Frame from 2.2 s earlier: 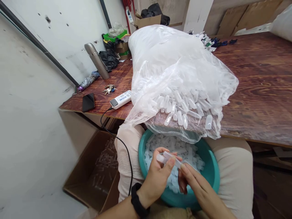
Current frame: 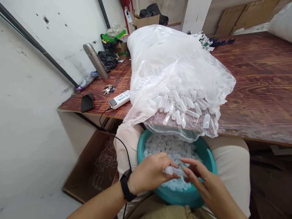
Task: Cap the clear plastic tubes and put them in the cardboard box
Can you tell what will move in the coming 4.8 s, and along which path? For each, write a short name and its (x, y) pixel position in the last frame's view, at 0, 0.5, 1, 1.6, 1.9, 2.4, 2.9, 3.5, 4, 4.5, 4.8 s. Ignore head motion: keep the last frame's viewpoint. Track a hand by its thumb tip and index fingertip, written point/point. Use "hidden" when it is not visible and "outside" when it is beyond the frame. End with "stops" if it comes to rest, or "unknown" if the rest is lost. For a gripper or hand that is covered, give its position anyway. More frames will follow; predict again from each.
bunch of clear plastic tubes: (171, 170) (171, 171) (172, 173) (178, 146) (181, 149) (162, 150) (163, 156) (166, 159) (197, 162) (185, 148) (161, 148)
translucent white cap: hidden hidden hidden hidden hidden (188, 157) (182, 162) (180, 164) hidden hidden hidden
left hand: (179, 177)/(178, 168) (179, 180)/(178, 170) (181, 180)/(182, 173) (177, 152)/(179, 147) (181, 153)/(181, 150) (172, 146)/(168, 145) (176, 156)/(165, 152) (179, 159)/(170, 154) (199, 170)/(198, 168) (191, 156)/(189, 152) (172, 146)/(168, 142)
right hand: (185, 170)/(181, 161) (184, 178)/(185, 180) (189, 167)/(177, 158) (178, 181)/(170, 176) (177, 178)/(169, 177) (185, 158)/(182, 151) (181, 165)/(178, 157) (181, 162)/(179, 177) (176, 186)/(166, 179) (179, 185)/(166, 182) (173, 165)/(170, 164)

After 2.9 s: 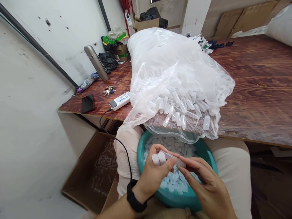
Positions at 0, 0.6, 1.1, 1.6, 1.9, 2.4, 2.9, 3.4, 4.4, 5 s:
bunch of clear plastic tubes: (163, 158) (166, 161) (198, 164) (185, 149) (161, 150) (158, 156) (160, 159) (163, 162) (166, 163) (168, 160)
translucent white cap: hidden hidden hidden hidden hidden (178, 162) (180, 163) (181, 167) (185, 171) (185, 168)
left hand: (176, 157)/(165, 153) (179, 161)/(170, 155) (199, 172)/(198, 170) (191, 158)/(189, 153) (172, 147)/(168, 143) (168, 153)/(162, 150) (170, 155)/(163, 152) (175, 160)/(166, 156) (178, 161)/(170, 159) (183, 161)/(174, 157)
right hand: (181, 167)/(178, 158) (181, 164)/(179, 180) (176, 188)/(166, 181) (179, 187)/(166, 185) (173, 167)/(170, 165) (177, 164)/(174, 156) (178, 165)/(175, 158) (182, 164)/(182, 181) (185, 167)/(183, 180) (186, 166)/(183, 181)

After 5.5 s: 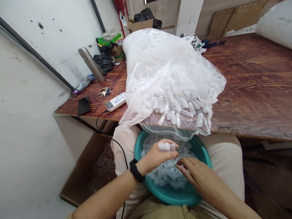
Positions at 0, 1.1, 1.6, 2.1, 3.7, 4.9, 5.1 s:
bunch of clear plastic tubes: (167, 147) (167, 146) (158, 155) (159, 160) (95, 172) hidden hidden
left hand: (182, 154)/(180, 149) (177, 145)/(176, 144) (167, 149)/(160, 142) (173, 157)/(161, 152) (91, 152)/(85, 151) (175, 157)/(179, 157) (177, 159)/(178, 156)
right hand: (179, 167)/(178, 170) (177, 163)/(171, 160) (177, 164)/(174, 157) (182, 159)/(178, 155) (149, 144)/(145, 142) (175, 162)/(171, 152) (173, 162)/(166, 152)

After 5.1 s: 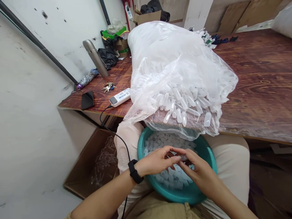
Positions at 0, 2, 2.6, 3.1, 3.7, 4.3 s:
bunch of clear plastic tubes: (182, 158) (176, 162) (170, 166) (173, 171) (175, 175) (176, 168)
translucent white cap: hidden (186, 164) (184, 167) (185, 171) (185, 178) hidden
left hand: (182, 158)/(183, 155) (180, 164)/(174, 164) (175, 169)/(174, 162) (179, 174)/(178, 168) (183, 181)/(181, 173) (177, 171)/(178, 165)
right hand: (177, 160)/(171, 150) (185, 167)/(178, 151) (186, 170)/(180, 163) (187, 168)/(181, 166) (185, 176)/(191, 188) (182, 171)/(183, 182)

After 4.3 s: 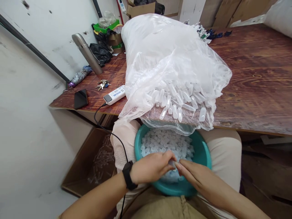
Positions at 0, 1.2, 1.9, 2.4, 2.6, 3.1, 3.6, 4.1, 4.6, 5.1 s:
bunch of clear plastic tubes: (172, 164) (180, 144) (168, 157) (172, 163) (172, 164) (173, 166) (176, 169) (168, 144) (167, 137) (164, 152)
translucent white cap: hidden hidden (186, 159) (185, 166) (186, 169) (186, 169) (181, 170) hidden hidden hidden
left hand: (173, 167)/(174, 160) (182, 149)/(178, 145) (177, 164)/(171, 161) (178, 170)/(175, 164) (179, 172)/(175, 165) (179, 172)/(176, 166) (177, 172)/(177, 166) (167, 146)/(169, 143) (169, 141)/(168, 137) (171, 157)/(170, 158)
right hand: (177, 167)/(179, 177) (181, 163)/(173, 161) (187, 163)/(179, 154) (187, 166)/(182, 160) (186, 169)/(184, 171) (186, 174)/(185, 171) (184, 162)/(188, 183) (179, 151)/(179, 153) (181, 156)/(174, 156) (182, 154)/(178, 149)

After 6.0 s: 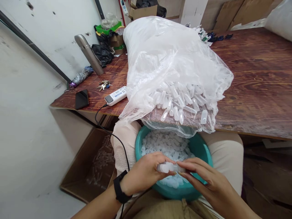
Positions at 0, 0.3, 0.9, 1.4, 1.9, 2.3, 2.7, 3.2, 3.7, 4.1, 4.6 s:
bunch of clear plastic tubes: (167, 167) (170, 169) (170, 174) (172, 173) (167, 156) (165, 148) (155, 150) (96, 155) hidden hidden hidden
left hand: (175, 173)/(176, 166) (174, 172)/(177, 165) (176, 176)/(179, 167) (173, 172)/(178, 168) (171, 132)/(173, 126) (164, 152)/(163, 149) (156, 152)/(160, 150) (101, 150)/(103, 143) (93, 145)/(86, 142) (129, 148)/(134, 146) unknown
right hand: (184, 173)/(176, 164) (183, 170)/(178, 165) (185, 175)/(188, 182) (181, 169)/(188, 185) (178, 145)/(173, 139) (180, 163)/(174, 166) (194, 161)/(186, 156) unknown

